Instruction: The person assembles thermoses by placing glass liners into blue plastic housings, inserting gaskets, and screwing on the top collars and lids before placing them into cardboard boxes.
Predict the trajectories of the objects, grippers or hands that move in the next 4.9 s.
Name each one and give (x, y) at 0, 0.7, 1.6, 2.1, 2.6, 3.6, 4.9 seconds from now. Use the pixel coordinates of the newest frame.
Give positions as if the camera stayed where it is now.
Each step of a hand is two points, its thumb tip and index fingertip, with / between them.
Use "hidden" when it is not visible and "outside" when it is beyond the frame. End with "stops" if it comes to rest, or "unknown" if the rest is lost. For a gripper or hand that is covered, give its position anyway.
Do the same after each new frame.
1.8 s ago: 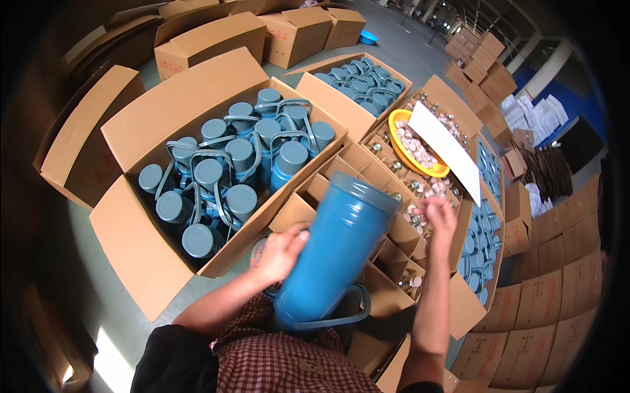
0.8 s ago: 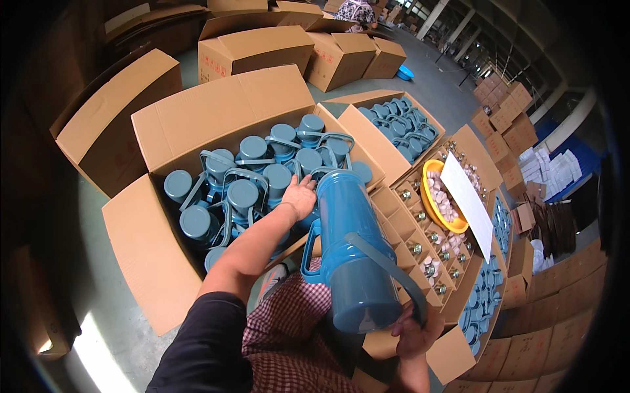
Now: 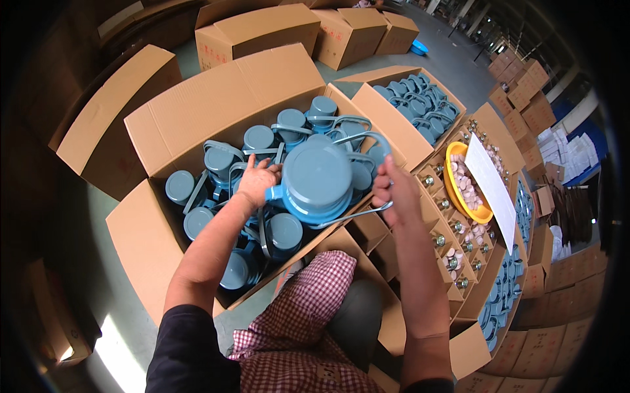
blue thermos with grey lid and handle: (317, 184) (353, 183) (316, 209) (326, 209) stops
blue thermos with grey lid and handle: (360, 178) (360, 178) (360, 178) (351, 186) (495, 185) (424, 345) (402, 264)
round grey screw-on thermos base: hidden hidden hidden hidden hidden (437, 270) (426, 214)
left hand: (276, 183)/(281, 172) (303, 192)/(309, 173) (287, 177)/(292, 167) (345, 185)/(344, 173) (394, 110)/(378, 102) (360, 242)/(362, 231) (412, 230)/(428, 205)
right hand: (389, 154)/(381, 169) (427, 162)/(424, 174) (312, 216)/(314, 216) (319, 243)/(316, 240) (376, 221)/(368, 216) (475, 269)/(443, 267) (452, 273)/(455, 273)

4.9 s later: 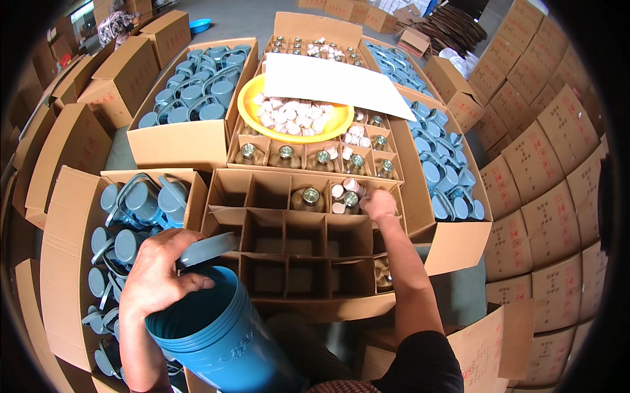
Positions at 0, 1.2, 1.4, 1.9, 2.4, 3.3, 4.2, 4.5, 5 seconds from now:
blue thermos with grey lid and handle: (222, 339) (251, 342) (251, 342) (251, 342) (267, 357) (260, 385) (245, 379) (244, 376) (251, 376)
round grey screw-on thermos base: (207, 251) (197, 201) (229, 192) (78, 268) (90, 355) outside (182, 375) (181, 364) (197, 378)
silvery glass liner: (378, 204) (388, 197) (394, 175) (159, 208) (230, 350) hidden hidden hidden hidden
left hand: (207, 286)/(199, 240) (160, 190)/(180, 189) (224, 201)/(251, 197) (96, 193)/(130, 184) (105, 345)/(141, 338) outside outside/(169, 386) (155, 389)/(161, 365) outside/(184, 380)
right hand: (366, 201)/(370, 196) (398, 198)/(401, 168) (407, 183)/(411, 123) (210, 256)/(164, 113) (263, 342)/(217, 317) outside/(265, 346) outside/(230, 348) (252, 346)/(212, 319) (283, 385)/(253, 345)

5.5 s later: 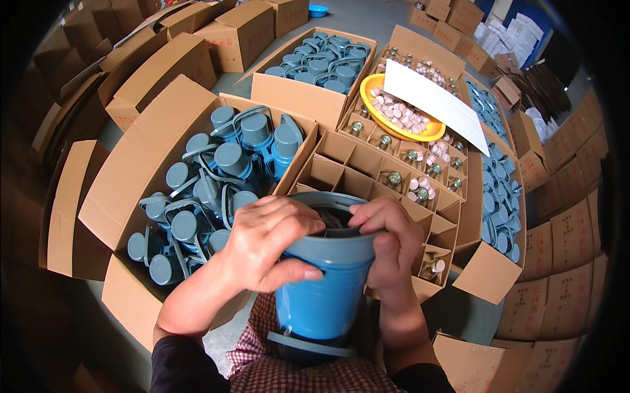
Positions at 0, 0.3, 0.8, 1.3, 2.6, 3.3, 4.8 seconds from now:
blue thermos with grey lid and handle: (320, 285) (324, 288) (336, 283) (316, 298) (327, 362) (277, 281) (259, 169)
round grey screw-on thermos base: (327, 226) (334, 217) (364, 213) (364, 222) (358, 344) (241, 193) hidden
left hand: (323, 278)/(314, 225) (328, 259)/(318, 223) (367, 240)/(350, 216) (362, 243)/(357, 226) (362, 250)/(378, 253) (257, 277)/(267, 281) (215, 162)/(196, 149)
right hand: (378, 240)/(369, 228) (416, 207)/(372, 201) (408, 180)/(364, 179) (423, 199)/(357, 205) (380, 358)/(369, 344) (352, 358)/(351, 328) (267, 172)/(269, 161)

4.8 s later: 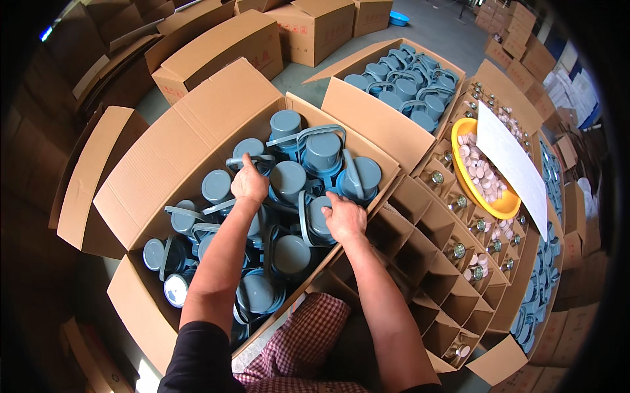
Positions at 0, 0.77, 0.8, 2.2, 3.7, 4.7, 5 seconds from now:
blue thermos with grey lid and handle: (287, 182) (369, 300) (370, 303) outside outside outside outside
round grey screw-on thermos base: hidden (407, 172) (409, 176) (403, 250) (306, 367) (436, 379) outside
silvery glass liner: (456, 352) (456, 352) (456, 352) (454, 343) (509, 386) hidden hidden
left hand: (265, 178)/(246, 156) outside outside (364, 211)/(375, 195) (403, 368)/(408, 362) outside/(433, 388) outside
right hand: (325, 209)/(330, 194) (439, 174)/(417, 158) (441, 178)/(416, 164) (456, 347)/(465, 335) (566, 313)/(562, 241) (504, 351)/(474, 342) outside/(470, 374)

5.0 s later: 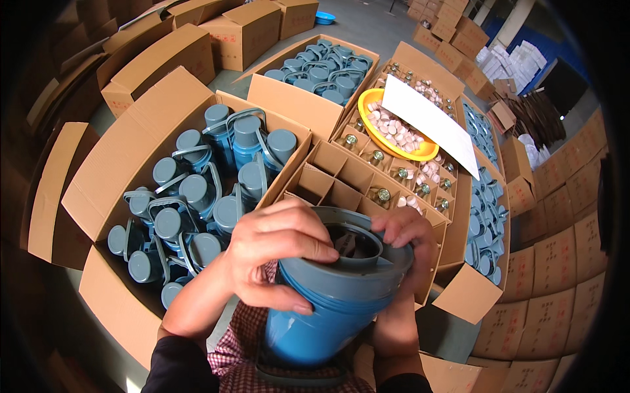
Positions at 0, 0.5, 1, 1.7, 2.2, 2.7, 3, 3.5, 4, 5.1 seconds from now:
blue thermos with grey lid and handle: (325, 300) (312, 308) (310, 304) (290, 299) (297, 294) (302, 292) (320, 301) (292, 281) (261, 189) (217, 160)
blue thermos with grey lid and handle: (280, 146) (280, 146) (280, 146) (280, 146) (280, 146) (280, 146) (280, 146) (280, 146) (280, 146) (268, 136)
round grey screw-on thermos base: (346, 251) (330, 244) (332, 240) (297, 234) (306, 242) (315, 241) (340, 246) (283, 197) (212, 124) hidden
left hand: (314, 305)/(333, 252) (334, 299)/(331, 251) (339, 288)/(325, 243) (313, 267)/(298, 242) (297, 264)/(303, 247) (298, 263)/(308, 248) (271, 214)/(295, 213) (256, 278)/(264, 285) (236, 197)/(245, 198) (225, 216)/(227, 208)
right hand: (428, 257)/(394, 241) (378, 252)/(377, 250) (388, 249)/(322, 216) (361, 197)/(321, 219) (383, 219)/(313, 221) (376, 222)/(322, 232) (409, 234)/(361, 249) (359, 359)/(343, 346) (294, 278)/(301, 268) (254, 145)/(263, 141)

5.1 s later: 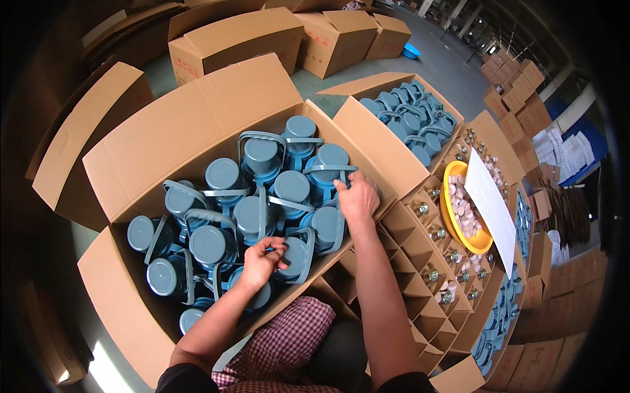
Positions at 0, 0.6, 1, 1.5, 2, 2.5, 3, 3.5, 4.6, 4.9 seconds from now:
blue thermos with grey lid and handle: (362, 189) (402, 187) (350, 310) outside (433, 385) (467, 332) (463, 309) (464, 306) stops
round grey screw-on thermos base: hidden hidden (359, 169) (446, 354) (418, 314) (434, 276) (427, 266) stops
left hand: (279, 252)/(284, 242) (288, 239)/(297, 236) (331, 255)/(355, 268) (350, 330)/(352, 331) (422, 345)/(430, 314) (429, 297)/(432, 267) (423, 289)/(424, 257) (423, 287)/(424, 257) (429, 284)/(425, 257) (428, 282)/(424, 255)
right hand: (335, 185)/(347, 183) (440, 180)/(440, 192) outside (442, 366)/(441, 350) (442, 287)/(412, 284) (444, 286)/(451, 284) (441, 289)/(449, 284) (432, 286)/(434, 283) (433, 299)/(429, 292) (431, 299)/(429, 292)

